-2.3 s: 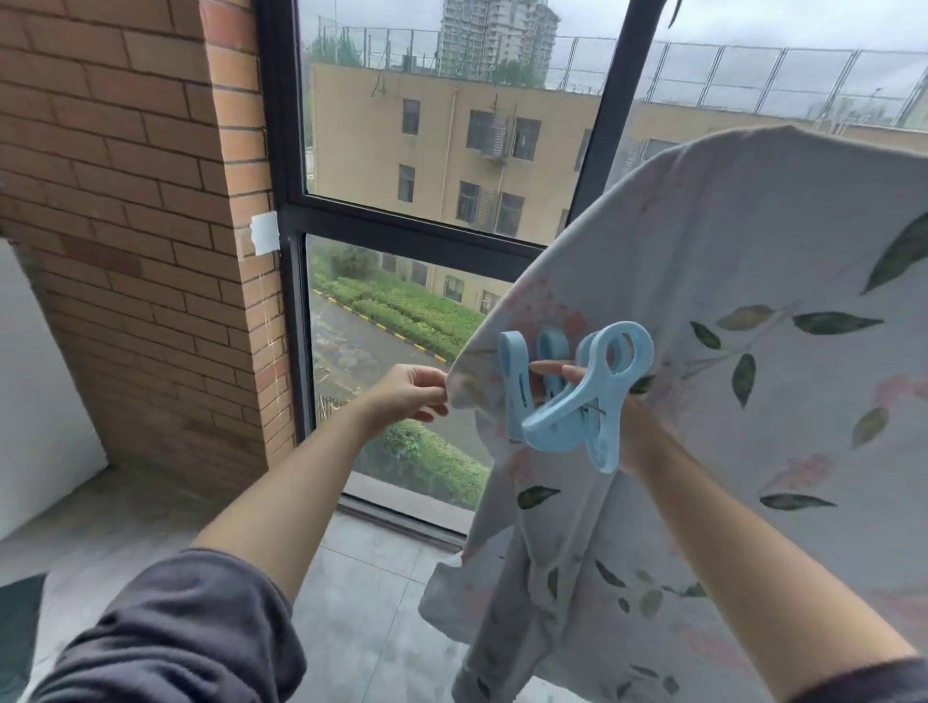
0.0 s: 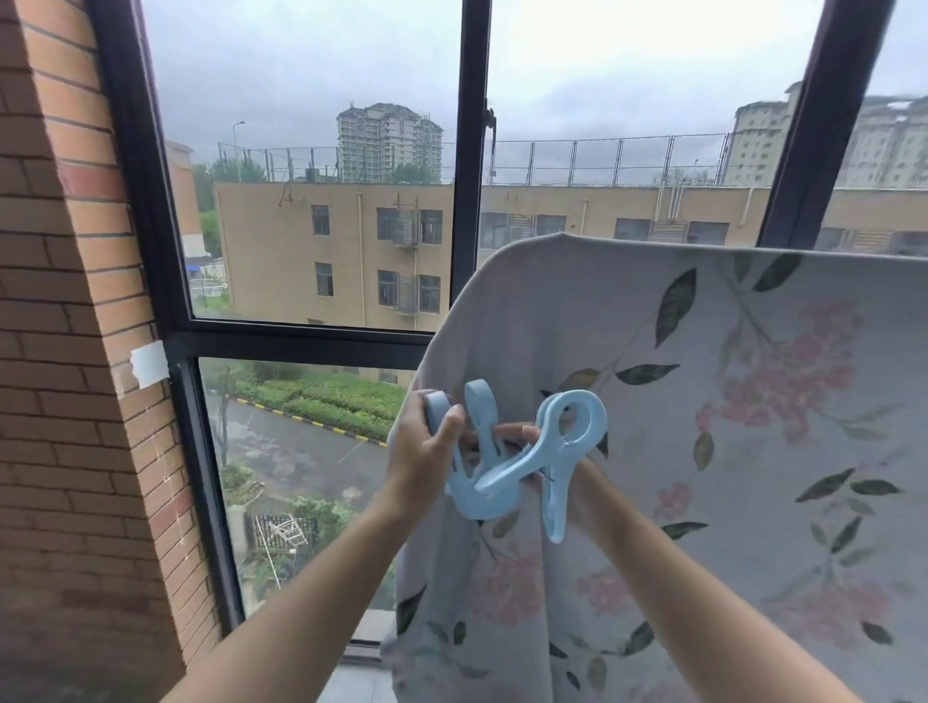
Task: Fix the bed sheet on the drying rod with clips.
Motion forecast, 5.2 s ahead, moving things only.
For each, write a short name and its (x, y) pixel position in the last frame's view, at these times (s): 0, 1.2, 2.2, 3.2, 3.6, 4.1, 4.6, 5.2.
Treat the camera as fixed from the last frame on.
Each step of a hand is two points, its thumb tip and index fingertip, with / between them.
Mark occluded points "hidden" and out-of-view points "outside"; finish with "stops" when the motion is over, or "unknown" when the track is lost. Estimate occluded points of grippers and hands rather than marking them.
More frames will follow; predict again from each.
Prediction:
large light blue plastic clip: (554, 454) (618, 496) (659, 246) (611, 208) (598, 228) (608, 215) (602, 221) (584, 220)
large light blue plastic clip: (470, 452) (569, 582) (540, 343) (484, 325) (479, 328) (474, 318) (475, 321) (631, 389)
left hand: (461, 406)/(452, 408) (640, 524)/(615, 478) (600, 267)/(575, 261) (563, 271)/(555, 218) (561, 269)/(553, 220) (561, 269)/(551, 220) (565, 270)/(553, 220) (639, 316)/(633, 321)
right hand: (497, 439)/(489, 437) (642, 476)/(635, 449) (748, 164)/(709, 177) (588, 164)/(608, 143) (576, 175)/(585, 171) (577, 175)/(591, 159) (572, 172)/(577, 154) (652, 268)/(636, 227)

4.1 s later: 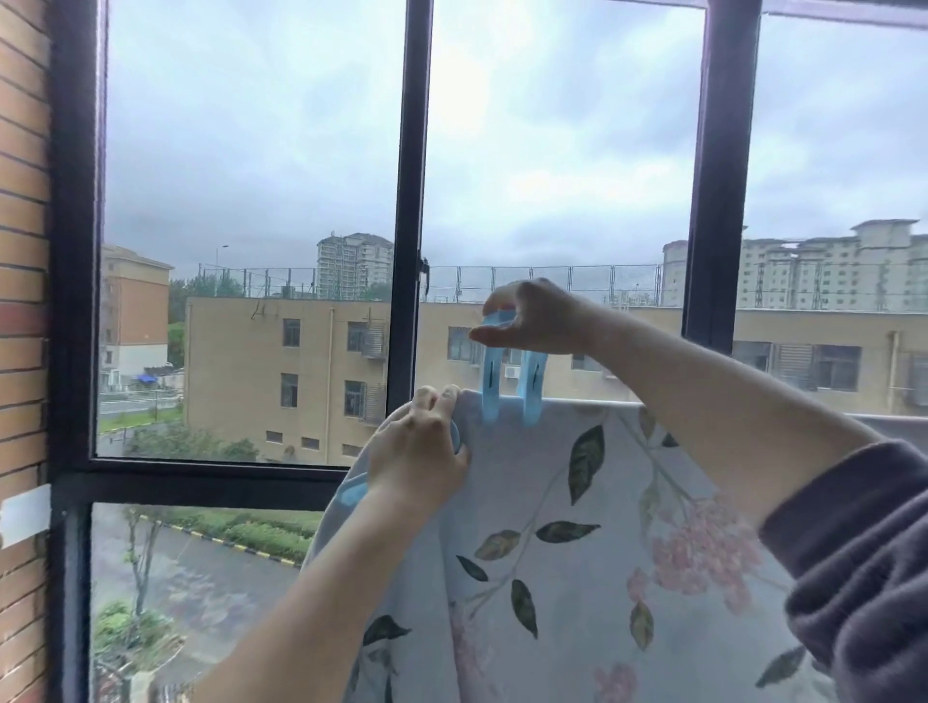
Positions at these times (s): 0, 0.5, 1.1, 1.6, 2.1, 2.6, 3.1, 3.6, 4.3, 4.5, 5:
large light blue plastic clip: (513, 368) (508, 374) (490, 373) (490, 373) (490, 373) (490, 373) (490, 373) (490, 373) hidden hidden hidden
large light blue plastic clip: (370, 483) (370, 486) (530, 578) (682, 616) (749, 500) (817, 552) outside outside outside outside outside
left hand: (463, 428)/(452, 377) (467, 429)/(454, 378) (534, 488)/(527, 494) (635, 518)/(647, 528) (675, 425)/(664, 428) (711, 412)/(670, 408) (802, 426)/(751, 410) (804, 433)/(757, 408) outside outside outside/(924, 424)
right hand: (470, 339)/(490, 321) (464, 337)/(476, 316) (541, 438)/(523, 394) (710, 556)/(681, 498) (784, 529)/(744, 502) (837, 539)/(848, 524) outside outside outside outside outside

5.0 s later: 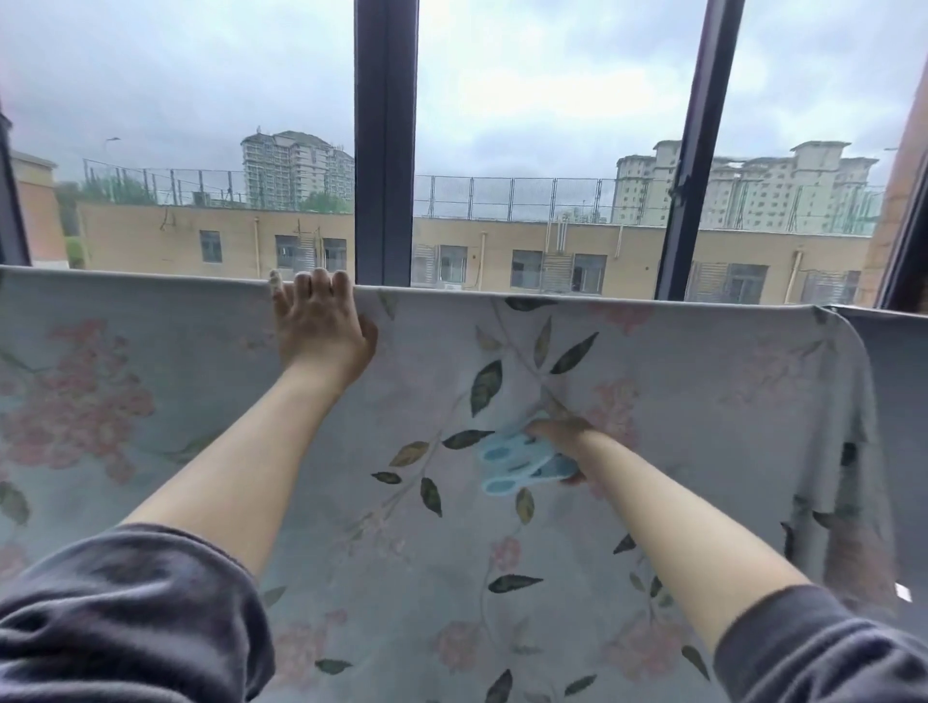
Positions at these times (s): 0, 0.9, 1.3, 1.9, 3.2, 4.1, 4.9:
floral bed sheet: (399, 493) (399, 493) (399, 493) (399, 493) (399, 493) (651, 452) (690, 459)
large light blue plastic clip: (525, 458) (614, 406) (702, 412) (799, 332) (766, 285) (774, 286) (774, 286)
left hand: (360, 315)/(338, 291) (485, 327)/(482, 293) (615, 333)/(595, 297) (660, 311)/(643, 308) (638, 310)/(633, 312) (769, 281)/(717, 300) (748, 281)/(705, 302)
right hand: (519, 426)/(535, 435) (631, 385)/(625, 393) (716, 385)/(721, 397) (825, 287)/(813, 290) (756, 266)/(734, 242) (827, 333)/(810, 334) (869, 398)/(832, 407)

